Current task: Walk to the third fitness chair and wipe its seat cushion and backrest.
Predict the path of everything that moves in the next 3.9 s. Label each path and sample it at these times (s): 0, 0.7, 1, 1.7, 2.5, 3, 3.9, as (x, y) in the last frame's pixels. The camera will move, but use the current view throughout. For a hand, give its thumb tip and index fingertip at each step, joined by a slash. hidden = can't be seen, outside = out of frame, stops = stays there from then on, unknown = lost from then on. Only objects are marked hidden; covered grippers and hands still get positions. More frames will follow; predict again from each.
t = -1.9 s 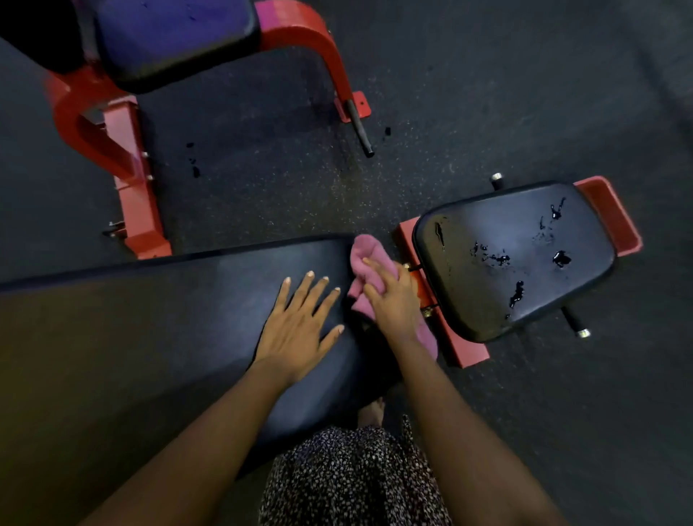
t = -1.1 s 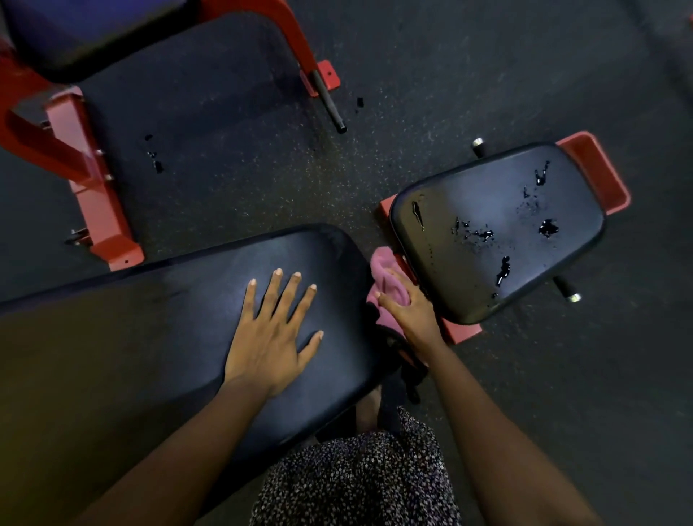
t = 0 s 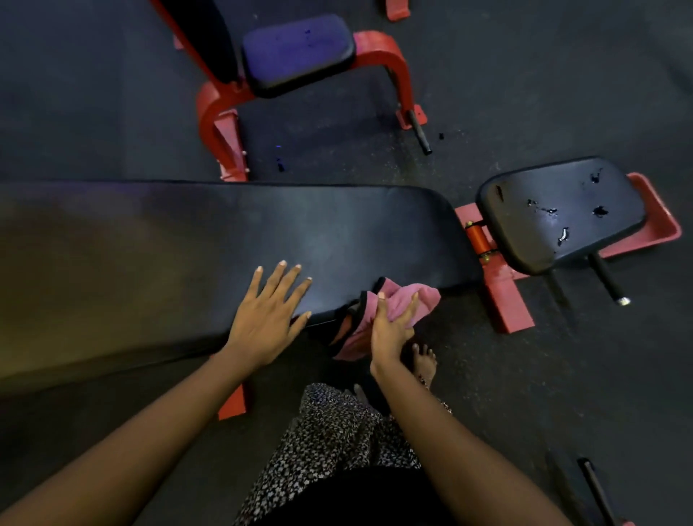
pink cleaning cloth with black trim: (388, 310) (282, 328) (275, 297) outside outside outside (288, 178)
left hand: (303, 314)/(296, 283) (161, 374)/(171, 359) (88, 413)/(146, 352) (20, 415)/(47, 376) (14, 321)/outside (163, 235)/(119, 225) (285, 218)/(266, 201)
right hand: (382, 295)/(417, 295) (310, 359)/(253, 354) (299, 325)/(251, 356) outside outside outside (280, 181)/(268, 174)

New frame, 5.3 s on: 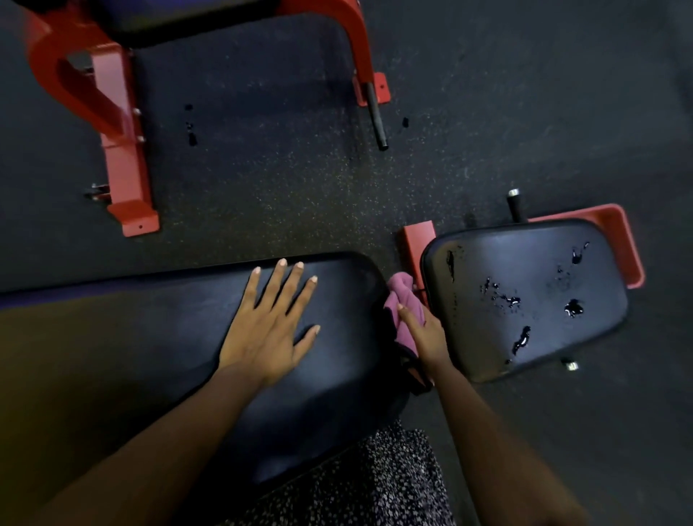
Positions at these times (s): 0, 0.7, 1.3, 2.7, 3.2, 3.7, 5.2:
pink cleaning cloth with black trim: (405, 312) (447, 341) (464, 264) (593, 291) (573, 276) (587, 217) (490, 385)
left hand: (313, 325)/(302, 279) (369, 339)/(367, 288) (403, 330)/(403, 286) (532, 287)/(513, 248) (525, 284)/(502, 253) (519, 283)/(502, 250) (486, 329)/(493, 291)
right hand: (402, 307)/(406, 298) (445, 340)/(453, 306) (432, 278)/(434, 242) (574, 294)/(588, 267) (533, 276)/(539, 248) (574, 219)/(584, 198) (479, 363)/(512, 394)

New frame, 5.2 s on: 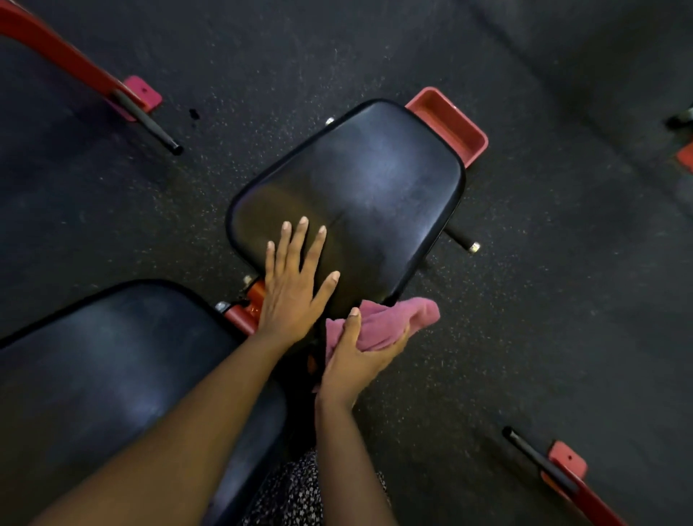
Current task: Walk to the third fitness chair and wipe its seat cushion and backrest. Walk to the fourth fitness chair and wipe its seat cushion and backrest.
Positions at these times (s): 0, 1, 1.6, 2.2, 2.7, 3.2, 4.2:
pink cleaning cloth with black trim: (379, 325) (333, 286) (231, 218) (299, 139) (373, 93) (490, 197) outside
left hand: (334, 272)/(318, 226) (176, 369)/(162, 309) (179, 366)/(159, 306) (299, 204)/(271, 190) (362, 178)/(337, 150) (374, 167)/(339, 144) outside
right hand: (352, 311)/(407, 318) (329, 354)/(290, 327) (200, 265)/(185, 243) (277, 149)/(267, 136) (364, 94)/(358, 88) (479, 169)/(479, 162) outside

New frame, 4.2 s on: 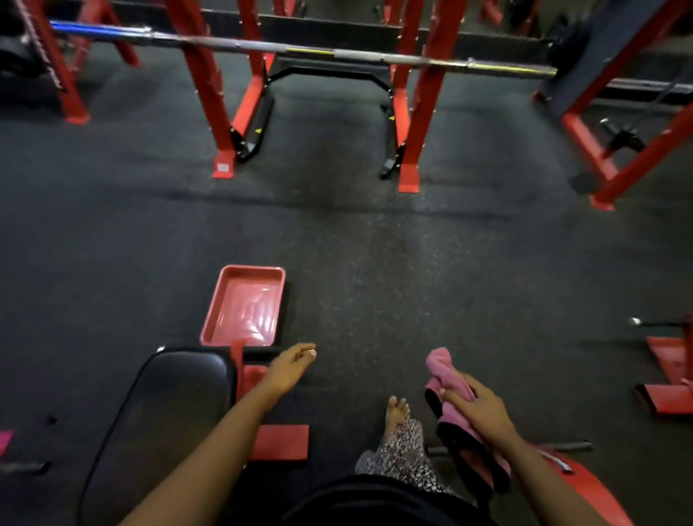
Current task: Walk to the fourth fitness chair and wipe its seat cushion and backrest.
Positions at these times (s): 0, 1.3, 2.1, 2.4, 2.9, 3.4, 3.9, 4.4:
pink cleaning cloth with black trim: (457, 410) (292, 110) (62, 125) outside outside outside outside outside
left hand: (310, 356)/(313, 349) (209, 164)/(206, 168) (95, 204)/(91, 215) (57, 244)/(59, 256) outside outside outside outside
right hand: (438, 394)/(438, 374) (282, 112)/(271, 109) (46, 132)/(26, 141) outside outside outside outside outside

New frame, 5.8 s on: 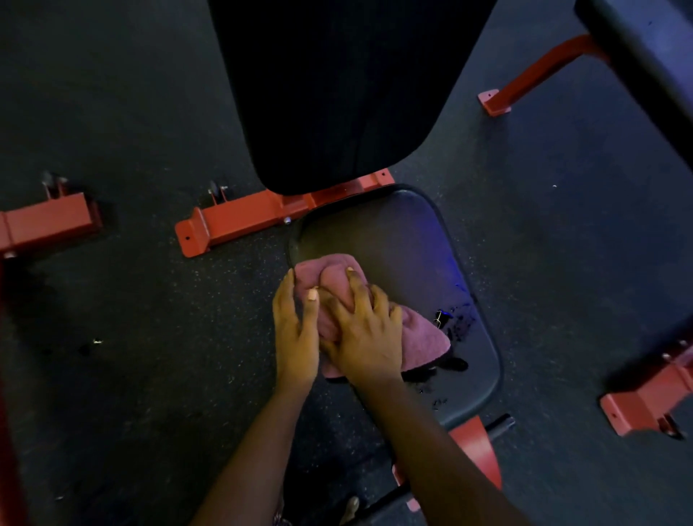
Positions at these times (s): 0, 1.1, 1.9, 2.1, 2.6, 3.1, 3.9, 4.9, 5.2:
pink cleaning cloth with black trim: (357, 314) (419, 401) (476, 251) (443, 213) (485, 292) (510, 382) (407, 457) (394, 378) (331, 267)
left hand: (317, 285)/(294, 267) (390, 302)/(385, 267) (431, 305)/(420, 270) (429, 306)/(420, 269) (432, 305)/(423, 267) (435, 307)/(423, 268) (380, 356)/(393, 312) (278, 300)/(321, 321) (253, 287)/(289, 293)
right hand: (317, 333)/(330, 290) (371, 413)/(383, 363) (463, 248)/(469, 219) (427, 210)/(438, 183) (470, 291)/(487, 259) (494, 370)/(530, 351) (410, 437)/(440, 451) (358, 420)/(335, 381) (294, 301)/(284, 276)

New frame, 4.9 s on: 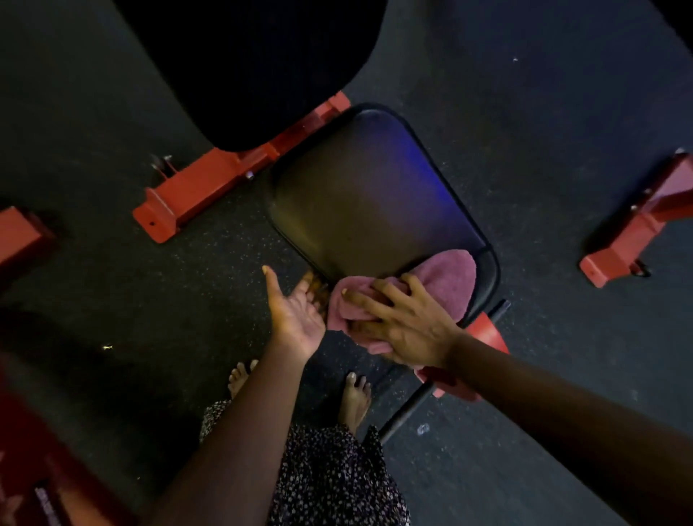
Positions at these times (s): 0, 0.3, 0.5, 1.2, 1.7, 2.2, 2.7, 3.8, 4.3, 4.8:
pink cleaning cloth with black trim: (403, 300) (315, 214) (296, 187) (364, 147) (406, 215) (405, 77) outside hidden hidden outside
left hand: (273, 263)/(320, 269) (243, 256)/(280, 251) (247, 223)/(277, 221) (272, 205)/(261, 214) (280, 196)/(263, 210) outside unknown
right hand: (380, 345)/(351, 319) (290, 259)/(270, 237) (257, 215)/(244, 181) (331, 158)/(323, 113) (375, 215)/(381, 170) (398, 78)/outside outside unknown

